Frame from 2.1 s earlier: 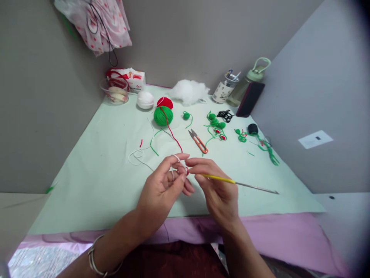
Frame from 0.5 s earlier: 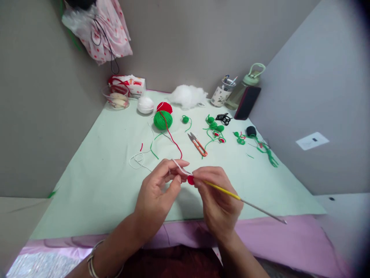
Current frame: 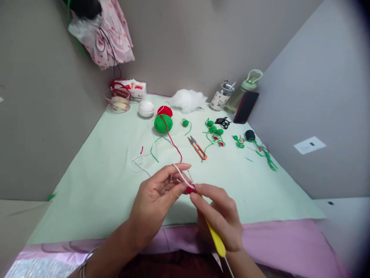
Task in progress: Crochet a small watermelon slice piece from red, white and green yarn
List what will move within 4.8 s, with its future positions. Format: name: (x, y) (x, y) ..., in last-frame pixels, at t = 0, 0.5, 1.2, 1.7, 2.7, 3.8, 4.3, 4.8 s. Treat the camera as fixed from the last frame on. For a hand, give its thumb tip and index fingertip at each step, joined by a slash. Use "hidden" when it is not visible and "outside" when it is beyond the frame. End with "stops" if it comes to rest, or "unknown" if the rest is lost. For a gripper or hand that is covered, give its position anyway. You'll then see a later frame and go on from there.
yellow-handled crochet hook: (215, 236) (219, 234) (227, 239) (234, 211) (210, 228) (232, 188) (228, 181) (227, 182)
red and white crochet piece: (190, 189) (190, 191) (191, 196) (189, 193) (185, 191) (183, 188) stops
left hand: (190, 180)/(188, 168) (194, 182)/(190, 160) (195, 187)/(196, 165) (194, 186)/(188, 161) (190, 182)/(190, 166) (186, 182)/(187, 165) stops
right hand: (194, 204)/(192, 196) (193, 201)/(191, 197) (196, 201)/(194, 199) (200, 194)/(195, 192) (191, 193)/(184, 187) (211, 185)/(207, 184) (211, 180)/(207, 181) (208, 179)/(203, 181)

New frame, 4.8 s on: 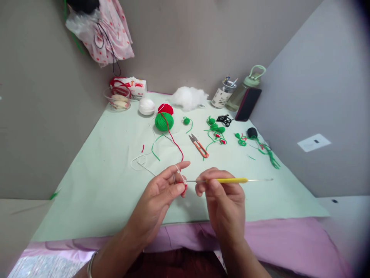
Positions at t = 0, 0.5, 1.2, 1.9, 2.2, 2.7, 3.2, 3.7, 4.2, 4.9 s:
yellow-handled crochet hook: (230, 181) (227, 182) (230, 178) (228, 184) (226, 181) (226, 178) (243, 184) (237, 182) (240, 180) (246, 209)
red and white crochet piece: (184, 187) (187, 188) (187, 187) (192, 188) (188, 181) (189, 185) (190, 185) (196, 186) (200, 192) (192, 183)
left hand: (188, 182)/(190, 164) (192, 183)/(194, 168) (189, 182)/(192, 166) (193, 184)/(194, 171) (190, 184)/(186, 164) (191, 181)/(186, 165) (190, 183)/(188, 168) (191, 180)/(190, 168) (196, 187)/(203, 173) (188, 182)/(189, 174)
right hand: (211, 178)/(206, 180) (205, 178)/(202, 179) (212, 175)/(208, 177) (205, 180)/(201, 181) (205, 178)/(200, 176) (207, 176)/(202, 177) (218, 181)/(209, 182) (218, 181)/(210, 184) (224, 180)/(216, 185) (209, 191)/(201, 191)

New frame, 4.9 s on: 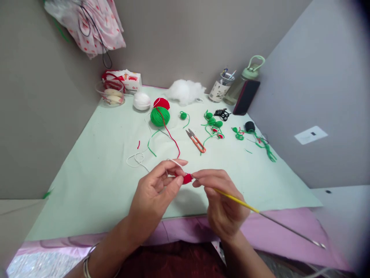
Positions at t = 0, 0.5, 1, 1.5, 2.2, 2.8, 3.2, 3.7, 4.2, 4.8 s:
yellow-handled crochet hook: (242, 203) (231, 214) (222, 200) (222, 180) (240, 184) (236, 207) (230, 186) (231, 177) (227, 174) (224, 178)
left hand: (183, 177)/(184, 170) (186, 175)/(187, 160) (191, 177)/(188, 159) (191, 178)/(189, 162) (184, 176)/(186, 163) (186, 173)/(189, 161) (191, 177)/(191, 163) (186, 172)/(186, 160) (189, 176)/(189, 158) (193, 179)/(189, 160)
right hand: (205, 186)/(196, 185) (200, 191)/(191, 184) (193, 182)/(186, 176) (199, 176)/(193, 174) (212, 180)/(203, 178) (202, 188)/(192, 181) (199, 179)/(190, 177) (210, 174)/(204, 172) (208, 172)/(202, 172) (202, 174)/(195, 174)

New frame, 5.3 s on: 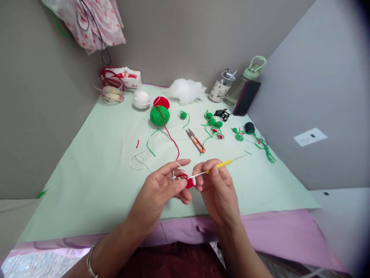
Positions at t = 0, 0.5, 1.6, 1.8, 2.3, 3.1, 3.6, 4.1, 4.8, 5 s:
yellow-handled crochet hook: (221, 164) (246, 190) (225, 232) (225, 236) (225, 243) (224, 189) (187, 224) (211, 181) (206, 163) (216, 168)
red and white crochet piece: (190, 181) (188, 180) (183, 180) (183, 181) (180, 182) (164, 184) (167, 183) (170, 186) (171, 181) (168, 184)
left hand: (192, 178)/(191, 163) (191, 179)/(188, 161) (180, 167)/(184, 154) (186, 169)/(185, 150) (180, 172)/(177, 155) (168, 178)/(170, 160) (173, 177)/(173, 159) (174, 183)/(173, 160) (174, 178)/(174, 161) (172, 178)/(173, 162)
right hand: (213, 165)/(206, 172) (213, 183)/(203, 184) (192, 197)/(181, 189) (192, 197)/(182, 190) (189, 197)/(181, 191) (194, 183)/(184, 182) (172, 189)/(163, 184) (189, 178)/(181, 178) (196, 164)/(187, 170) (199, 170)/(188, 175)

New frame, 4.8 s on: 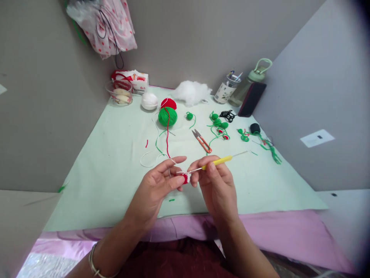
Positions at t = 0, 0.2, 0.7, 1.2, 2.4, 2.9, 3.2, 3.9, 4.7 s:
yellow-handled crochet hook: (219, 161) (229, 165) (224, 208) (211, 209) (235, 170) (241, 174) (232, 170) (215, 222) (213, 209)
right hand: (209, 162)/(200, 167) (212, 168)/(202, 171) (197, 189)/(188, 182) (193, 184)/(185, 177) (218, 171)/(207, 174) (220, 173)/(210, 175) (217, 170)/(207, 174) (191, 192)/(184, 187) (196, 185)/(189, 178)

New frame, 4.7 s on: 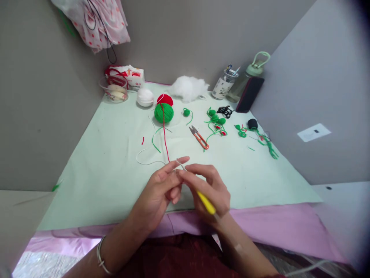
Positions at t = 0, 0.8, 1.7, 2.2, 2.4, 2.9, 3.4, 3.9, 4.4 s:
yellow-handled crochet hook: (207, 204) (219, 170) (238, 206) (227, 174) (223, 190) (219, 170) (230, 164) (236, 189) (217, 198)
right hand: (191, 181)/(183, 174) (201, 169)/(194, 168) (199, 186)/(188, 180) (206, 170)/(196, 169) (194, 176)/(186, 172) (198, 168)/(190, 167) (213, 167)/(201, 168) (204, 179)/(194, 172) (197, 178)/(189, 171)

